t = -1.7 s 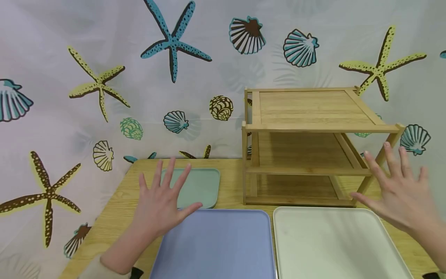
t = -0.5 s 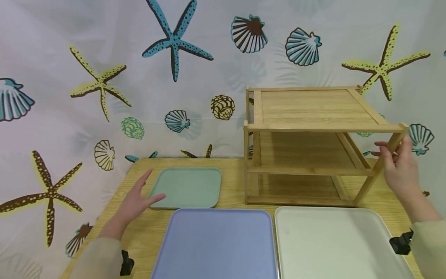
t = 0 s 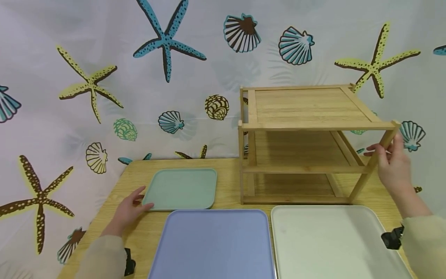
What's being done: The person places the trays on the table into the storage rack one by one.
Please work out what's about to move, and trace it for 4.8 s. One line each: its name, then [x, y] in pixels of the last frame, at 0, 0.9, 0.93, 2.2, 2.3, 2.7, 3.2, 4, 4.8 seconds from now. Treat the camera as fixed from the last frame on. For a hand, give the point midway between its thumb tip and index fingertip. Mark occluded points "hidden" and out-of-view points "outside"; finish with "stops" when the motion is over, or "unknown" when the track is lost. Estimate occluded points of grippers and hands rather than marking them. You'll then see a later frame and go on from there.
small mint green tray: [180, 189] [181, 189] [181, 189] [173, 151] [174, 142] [209, 116] [253, 114] [275, 111] [296, 107]
left hand: [146, 189] [146, 190] [146, 190] [128, 167] [127, 161] [155, 134] [198, 123] [225, 120] [247, 122]

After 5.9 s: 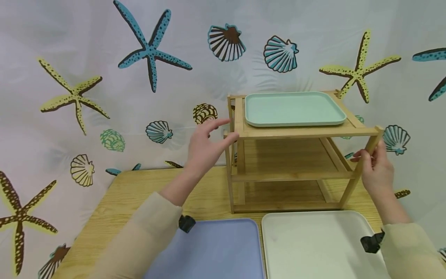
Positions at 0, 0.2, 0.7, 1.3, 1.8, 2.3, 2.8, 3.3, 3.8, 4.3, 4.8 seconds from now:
large blue tray: [206, 258] [206, 258] [206, 258] [206, 258] [200, 261] [196, 259] [190, 260] [201, 253] [240, 239] [285, 225] [302, 207]
left hand: [221, 129] [200, 152] [160, 220] [147, 242] [147, 243] [142, 238] [133, 240] [137, 235] [169, 220] [206, 203] [226, 191]

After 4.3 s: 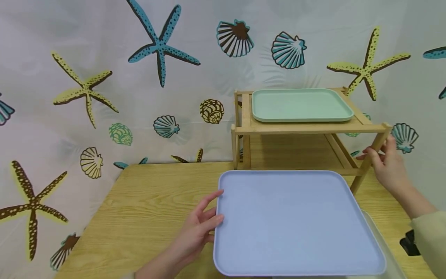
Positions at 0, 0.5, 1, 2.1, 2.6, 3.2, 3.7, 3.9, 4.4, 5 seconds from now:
large blue tray: [291, 218] [308, 202] [305, 182] [300, 169] [300, 162] [297, 153] [297, 150] stops
left hand: [213, 196] [232, 185] [233, 174] [243, 187] [240, 179] [241, 171] [242, 167] [242, 167] [242, 165] [244, 217]

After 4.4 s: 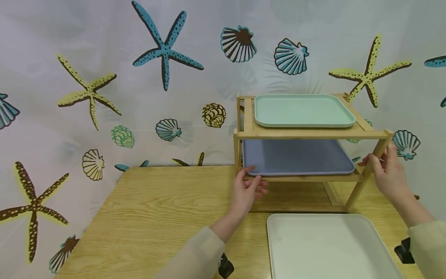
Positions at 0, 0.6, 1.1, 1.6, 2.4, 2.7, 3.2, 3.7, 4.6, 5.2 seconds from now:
large off-white tray: [328, 254] [328, 254] [328, 254] [329, 253] [325, 253] [322, 253] [321, 252] [319, 256] [301, 230] [297, 216]
left hand: [244, 169] [246, 221] [254, 240] [260, 244] [251, 241] [250, 239] [252, 238] [248, 241] [233, 223] [236, 210]

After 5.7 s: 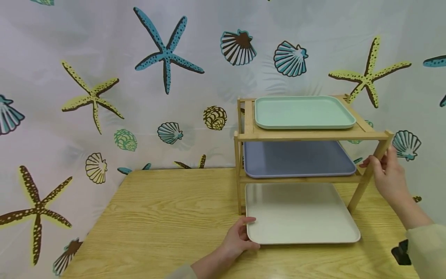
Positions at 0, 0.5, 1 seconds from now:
large off-white tray: [298, 210] [299, 202] [293, 192]
left hand: [243, 222] [244, 217] [243, 205]

